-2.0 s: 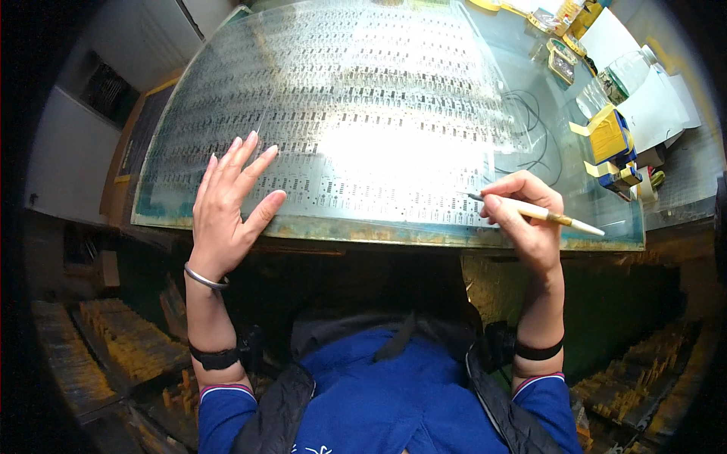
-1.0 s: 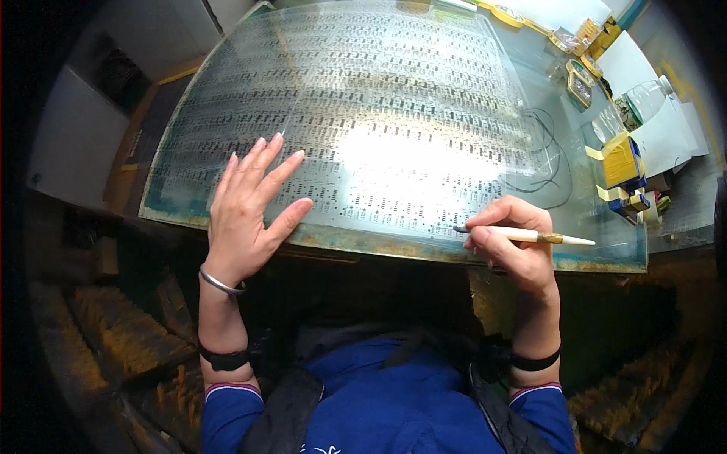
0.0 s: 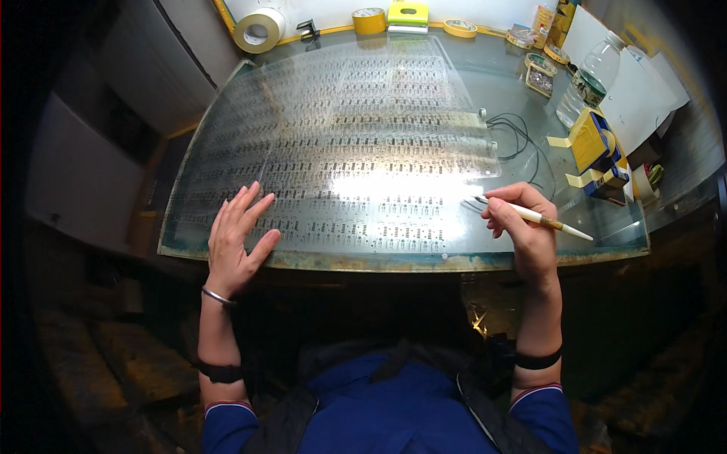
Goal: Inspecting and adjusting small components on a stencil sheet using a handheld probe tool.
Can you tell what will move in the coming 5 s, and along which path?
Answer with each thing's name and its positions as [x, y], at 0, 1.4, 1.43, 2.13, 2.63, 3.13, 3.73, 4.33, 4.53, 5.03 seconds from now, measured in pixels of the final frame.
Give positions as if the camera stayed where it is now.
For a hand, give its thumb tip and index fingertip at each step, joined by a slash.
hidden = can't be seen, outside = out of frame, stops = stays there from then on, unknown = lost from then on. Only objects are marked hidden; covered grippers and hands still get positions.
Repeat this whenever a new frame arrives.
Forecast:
transparent stencil sheet with black printed patterns: [344, 138] [345, 148] [342, 153] [336, 182] [337, 187] [338, 192] [333, 186] [337, 173] stops
left hand: [278, 234]/[270, 196] [274, 247]/[265, 210] [273, 253]/[264, 215] [249, 267]/[247, 251] [270, 286]/[254, 232] [267, 304]/[252, 246] [273, 291]/[257, 235] [274, 278]/[258, 225] [275, 276]/[258, 223] [277, 271]/[261, 219]
right hand: [493, 201]/[488, 197] [499, 204]/[495, 199] stops

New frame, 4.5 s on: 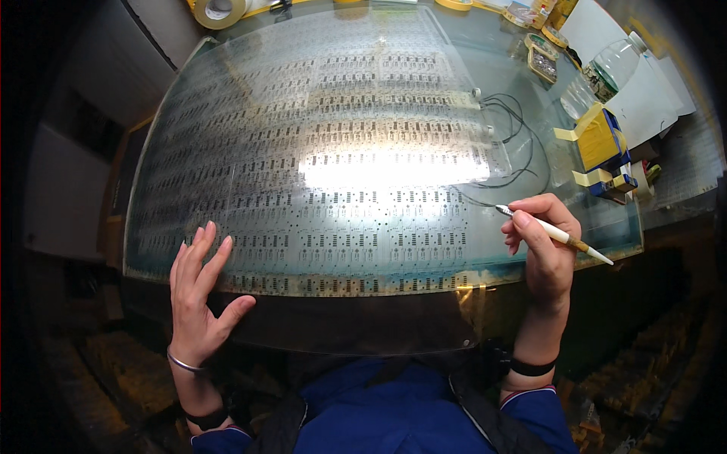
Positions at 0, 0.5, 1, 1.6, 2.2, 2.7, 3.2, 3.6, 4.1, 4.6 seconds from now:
white pen-shaped probe tool: [556, 233] [555, 231] [556, 230] [557, 228] [557, 227] [556, 229] [558, 230] [558, 230] [559, 230] [494, 252]
transparent stencil sheet with black printed patterns: [312, 163] [314, 160] [299, 167] [281, 184] [297, 151] [302, 145] [304, 153] [307, 157] [311, 162] [297, 164]
left hand: [254, 301]/[226, 239] [255, 294]/[229, 234] [271, 309]/[243, 244] [283, 330]/[258, 265] [273, 260]/[250, 204] [277, 259]/[252, 202] [280, 273]/[256, 213] unknown

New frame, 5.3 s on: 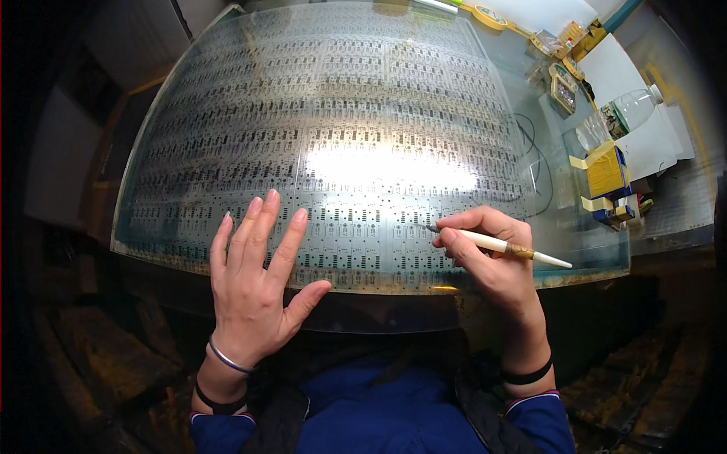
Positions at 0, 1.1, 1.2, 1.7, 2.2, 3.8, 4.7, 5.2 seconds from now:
white pen-shaped probe tool: [500, 245] [556, 230] [556, 224] [553, 228] [497, 247] [497, 256] stops
transparent stencil sheet with black printed patterns: hidden [366, 142] [370, 141] [366, 134] [357, 130] stops
right hand: [445, 232]/[440, 226] [525, 199]/[516, 191] [526, 198]/[518, 189] [520, 201]/[513, 193] [438, 238]/[435, 234] [441, 248]/[436, 243] stops

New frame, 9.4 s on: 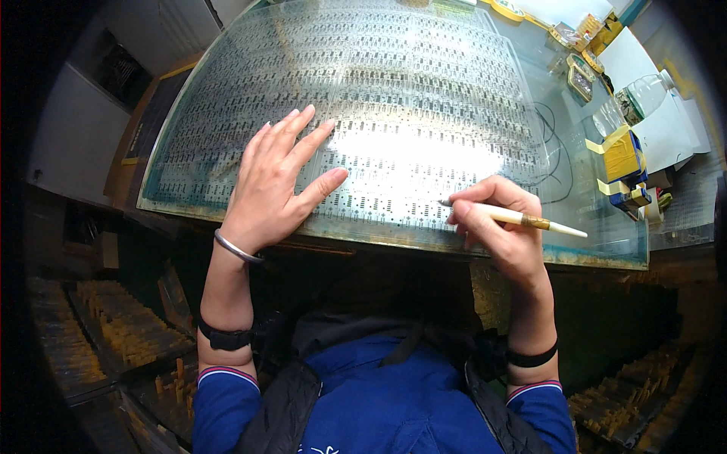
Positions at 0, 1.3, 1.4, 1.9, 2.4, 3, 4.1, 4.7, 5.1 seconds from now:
white pen-shaped probe tool: [513, 217] [512, 262] [513, 264] [513, 263] [513, 265] [529, 250] [523, 205] [433, 290] [545, 239]
transparent stencil sheet with black printed patterns: [375, 94] [375, 94] [375, 94] [375, 94] [375, 94] [375, 94] [355, 98] [338, 101] [354, 111]
right hand: [460, 204]/[453, 200] [460, 272]/[439, 279] [455, 273]/[440, 281] [451, 276]/[443, 284] [455, 274]/[443, 283] [483, 241]/[461, 264] [497, 167]/[502, 141] [388, 297]/[385, 280] [517, 202]/[495, 209]

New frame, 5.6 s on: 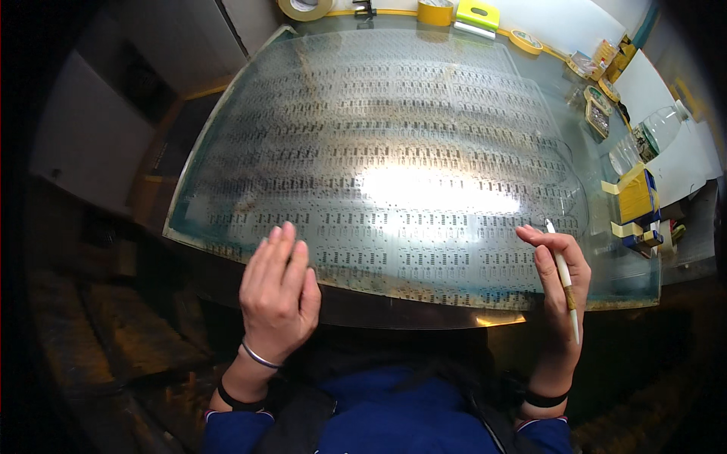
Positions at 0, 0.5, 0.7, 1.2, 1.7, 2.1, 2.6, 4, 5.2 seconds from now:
white pen-shaped probe tool: [565, 278] [564, 278] [562, 277] [564, 276] [583, 280] [598, 272] [594, 274] [615, 297] [625, 305]
transparent stencil sheet with black printed patterns: [392, 170] [384, 163] [386, 162] [379, 161] [393, 156] [394, 113] [375, 126] [375, 126] [382, 106]
left hand: [304, 273]/[302, 243] [324, 349]/[323, 346] [323, 354]/[319, 345] [302, 329]/[306, 286] [252, 276]/[243, 238] [195, 269]/[189, 238] [194, 269]/[186, 238] [202, 271]/[193, 234] [216, 267]/[206, 230]
right hand: [541, 246]/[532, 239] [536, 249]/[530, 238] [535, 249]/[529, 239] [542, 252]/[534, 243] [572, 244]/[558, 233] [594, 239]/[593, 224] [581, 240]/[581, 229] [615, 258]/[604, 250] [635, 268]/[624, 245]

